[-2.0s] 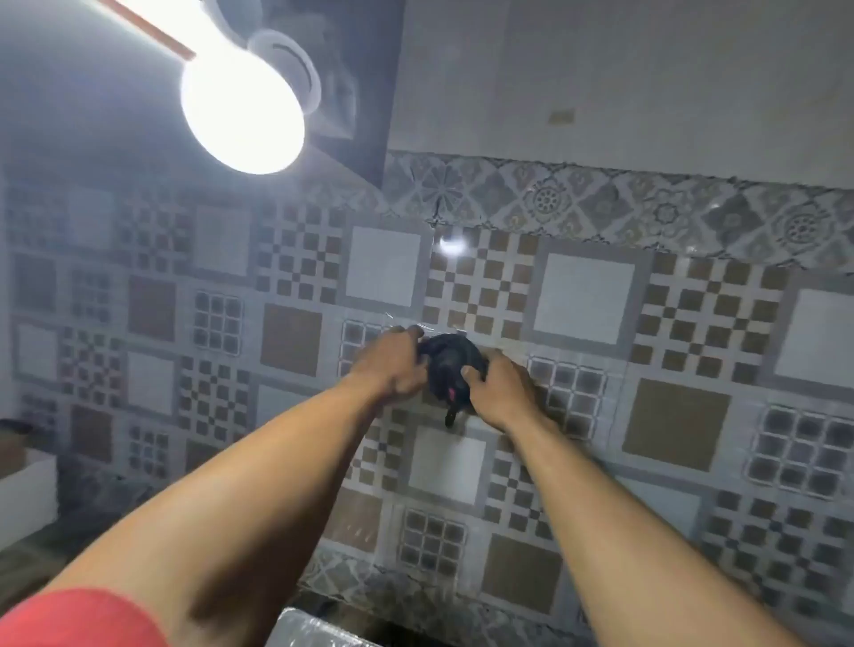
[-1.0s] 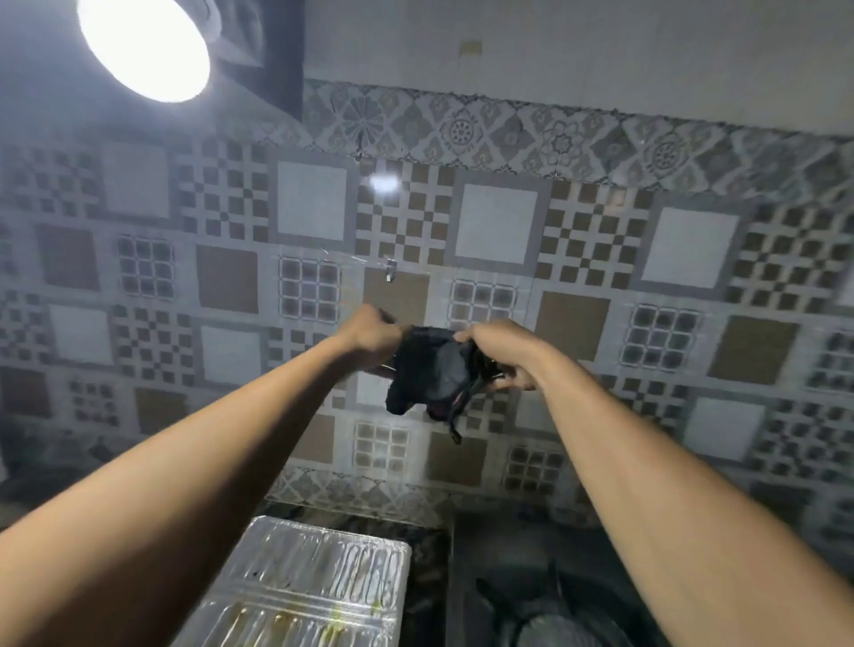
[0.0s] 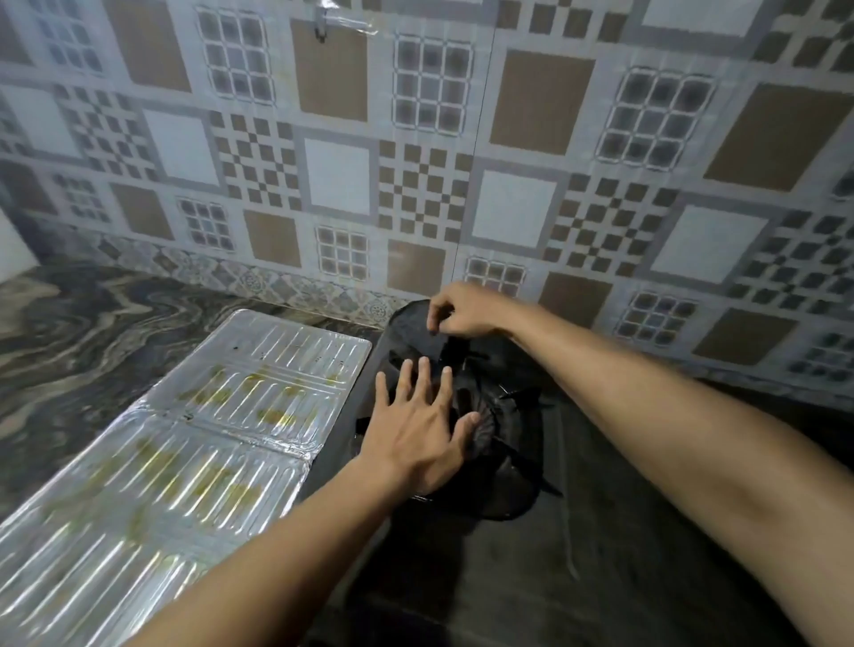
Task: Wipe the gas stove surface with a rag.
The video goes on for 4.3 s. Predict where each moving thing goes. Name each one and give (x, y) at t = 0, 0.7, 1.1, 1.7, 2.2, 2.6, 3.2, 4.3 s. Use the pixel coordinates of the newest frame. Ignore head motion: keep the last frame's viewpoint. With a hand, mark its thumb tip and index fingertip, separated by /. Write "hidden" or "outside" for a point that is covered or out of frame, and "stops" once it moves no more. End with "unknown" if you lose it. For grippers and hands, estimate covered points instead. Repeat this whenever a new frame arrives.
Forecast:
black cloth rag with loop: (451, 347) (463, 346) (497, 348) (606, 360) (677, 404) (616, 402) (674, 443) (708, 569)
left hand: (473, 411)/(445, 362) (494, 406)/(464, 359) (528, 413)/(493, 362) (546, 422)/(533, 367) (543, 423)/(531, 369) (535, 425)/(527, 375) (538, 433)/(526, 383) (537, 452)/(537, 405)
right hand: (446, 331)/(431, 336) (453, 337)/(420, 328) (503, 340)/(473, 325) (600, 361)/(598, 345) (656, 404)/(670, 391) (601, 401)/(603, 382) (671, 452)/(681, 430) (722, 577)/(730, 537)

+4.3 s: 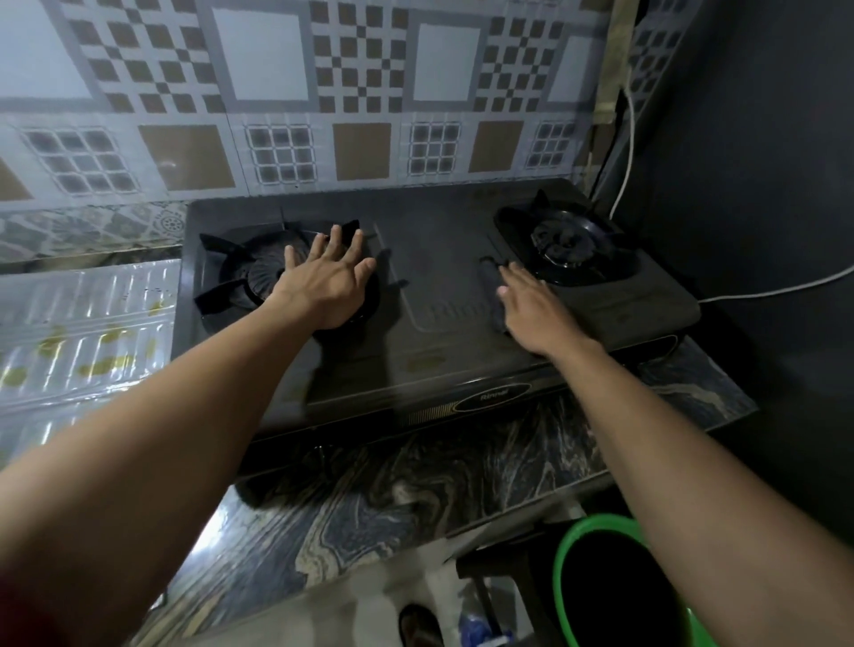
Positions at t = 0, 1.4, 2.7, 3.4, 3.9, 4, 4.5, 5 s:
black cloth rag with loop: (498, 291) (543, 306) (659, 269) (605, 213) (574, 190) (569, 187) (549, 189) (549, 187)
left hand: (368, 261)/(357, 230) (501, 275)/(484, 245) (531, 280)/(491, 246) (516, 270)/(489, 237) (501, 257)/(463, 220) (496, 254)/(462, 221) (479, 254)/(452, 218) (479, 252)/(452, 217)
right hand: (503, 288)/(505, 268) (549, 312)/(549, 287) (668, 266)/(663, 248) (591, 189)/(580, 183) (573, 181)/(564, 168) (567, 181)/(556, 160) (552, 184)/(539, 166) (554, 196)/(526, 176)

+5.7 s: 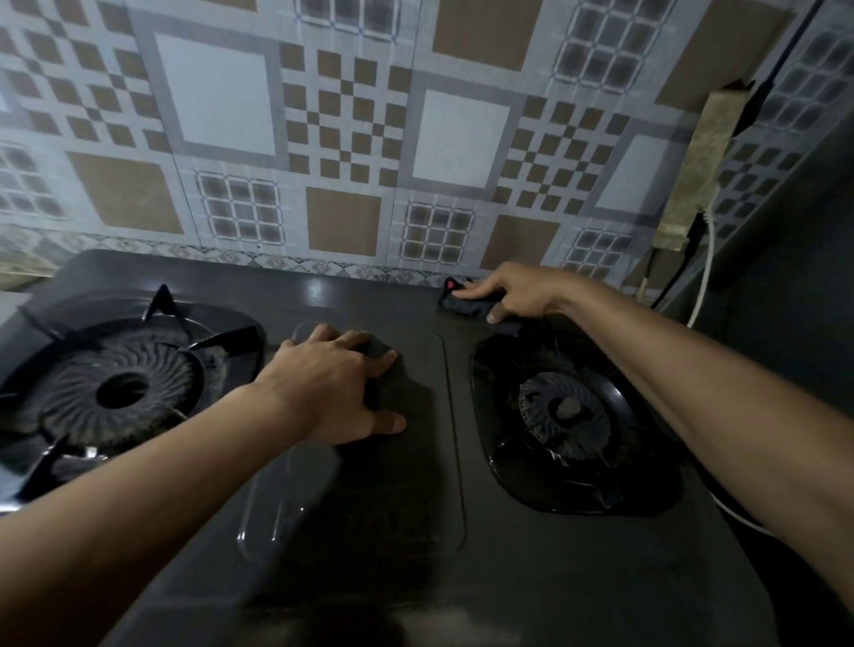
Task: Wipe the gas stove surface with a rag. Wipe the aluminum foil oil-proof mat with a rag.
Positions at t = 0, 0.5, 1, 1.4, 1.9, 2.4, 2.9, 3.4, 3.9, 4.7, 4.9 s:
black cloth rag with loop: (478, 302) (413, 309) (378, 384) (332, 578) (81, 590) outside outside outside hidden hidden hidden
left hand: (408, 420)/(401, 345) (338, 383)/(353, 358) (269, 407)/(282, 359) (107, 428)/(125, 342) (59, 426)/(117, 347) (61, 429)/(120, 352) (61, 428)/(110, 348) outside unknown
right hand: (489, 321)/(454, 293) (436, 323)/(423, 322) (392, 394)/(365, 349) (297, 617)/(336, 528) outside/(127, 535) outside outside outside unknown

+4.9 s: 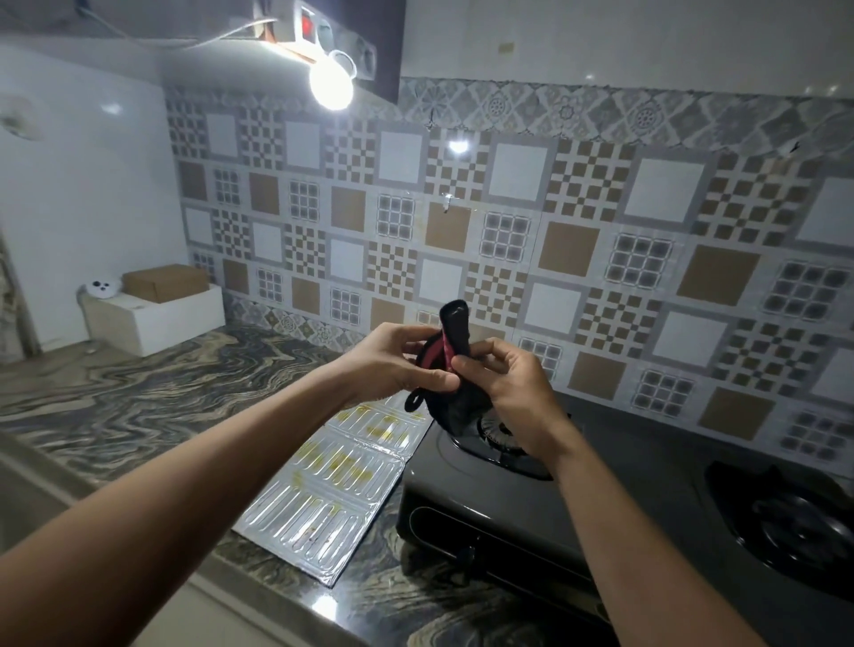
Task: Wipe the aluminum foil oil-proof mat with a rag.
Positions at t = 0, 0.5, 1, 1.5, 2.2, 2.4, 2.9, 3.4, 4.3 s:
black cloth rag with loop: (451, 374) (383, 359) (337, 372) (352, 394) (354, 393) (354, 391) (359, 383) (392, 390) (415, 406)
left hand: (454, 383)/(460, 345) (357, 351)/(379, 341) (327, 362)/(341, 350) (348, 380)/(350, 377) (334, 384)/(348, 362) (320, 395)/(347, 365) stops
right hand: (456, 362)/(458, 360) (409, 335)/(398, 346) (349, 365)/(360, 363) (368, 389)/(381, 377) (347, 394)/(344, 384) (342, 395)/(341, 384) (350, 383)/(352, 371) (378, 383)/(394, 381) (399, 395)/(416, 394)

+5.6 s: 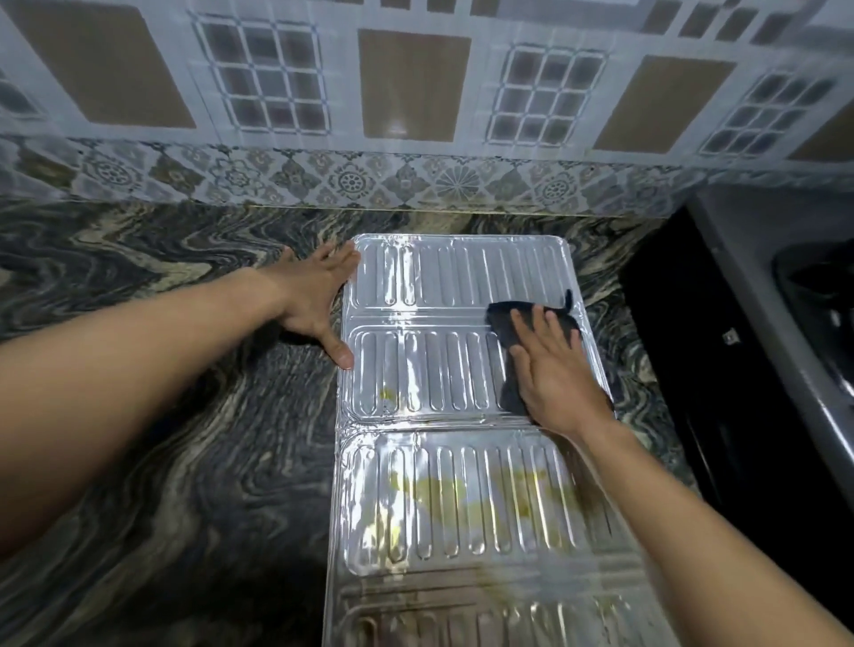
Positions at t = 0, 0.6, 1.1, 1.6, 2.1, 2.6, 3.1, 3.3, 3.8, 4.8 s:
black cloth rag with loop: (528, 347) (553, 355) (417, 432) (563, 402) (454, 452) (581, 473) (395, 578) (437, 584) (520, 533) (530, 556)
left hand: (352, 368)/(356, 248) (359, 454)/(353, 312) (359, 455)/(349, 311) (364, 460)/(372, 333) (361, 480)/(371, 349) (336, 508)/(366, 349) (334, 503)/(363, 345) (337, 503)/(360, 345) (365, 562)/(373, 419) (358, 535)/(381, 413)
right hand: (517, 346)/(519, 310) (528, 342)/(540, 311) (419, 443)/(385, 398) (553, 388)/(562, 352) (441, 474)/(419, 415) (567, 474)/(574, 425) (381, 621)/(358, 560) (429, 627)/(402, 558) (502, 549)/(490, 487) (508, 576)/(508, 511)

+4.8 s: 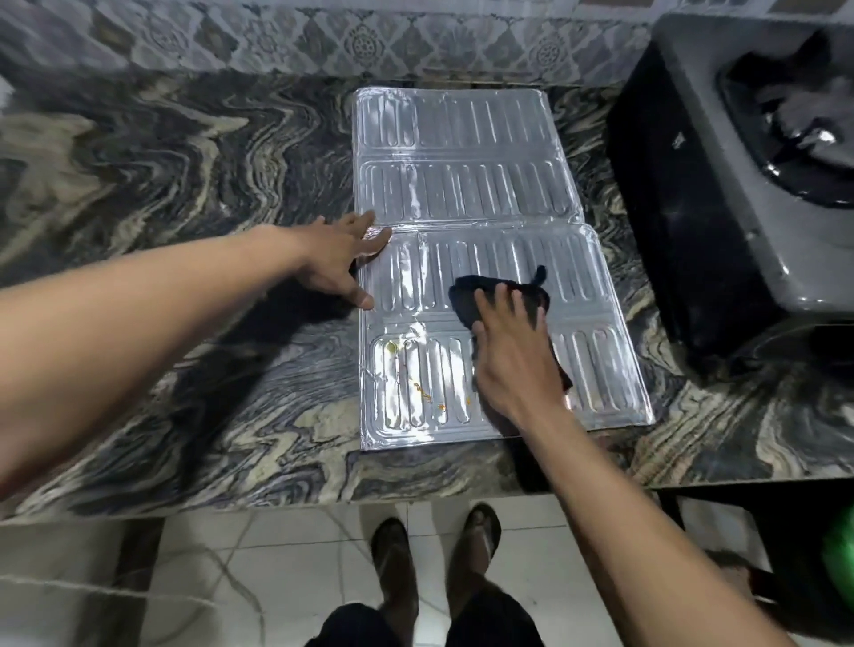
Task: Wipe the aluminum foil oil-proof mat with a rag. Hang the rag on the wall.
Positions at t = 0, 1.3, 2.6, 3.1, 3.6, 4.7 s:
black cloth rag with loop: (502, 313) (596, 369) outside outside outside outside
left hand: (371, 304)/(389, 223) (451, 303)/(476, 243) outside unknown
right hand: (484, 322)/(487, 286) (547, 406)/(577, 367) outside outside outside outside

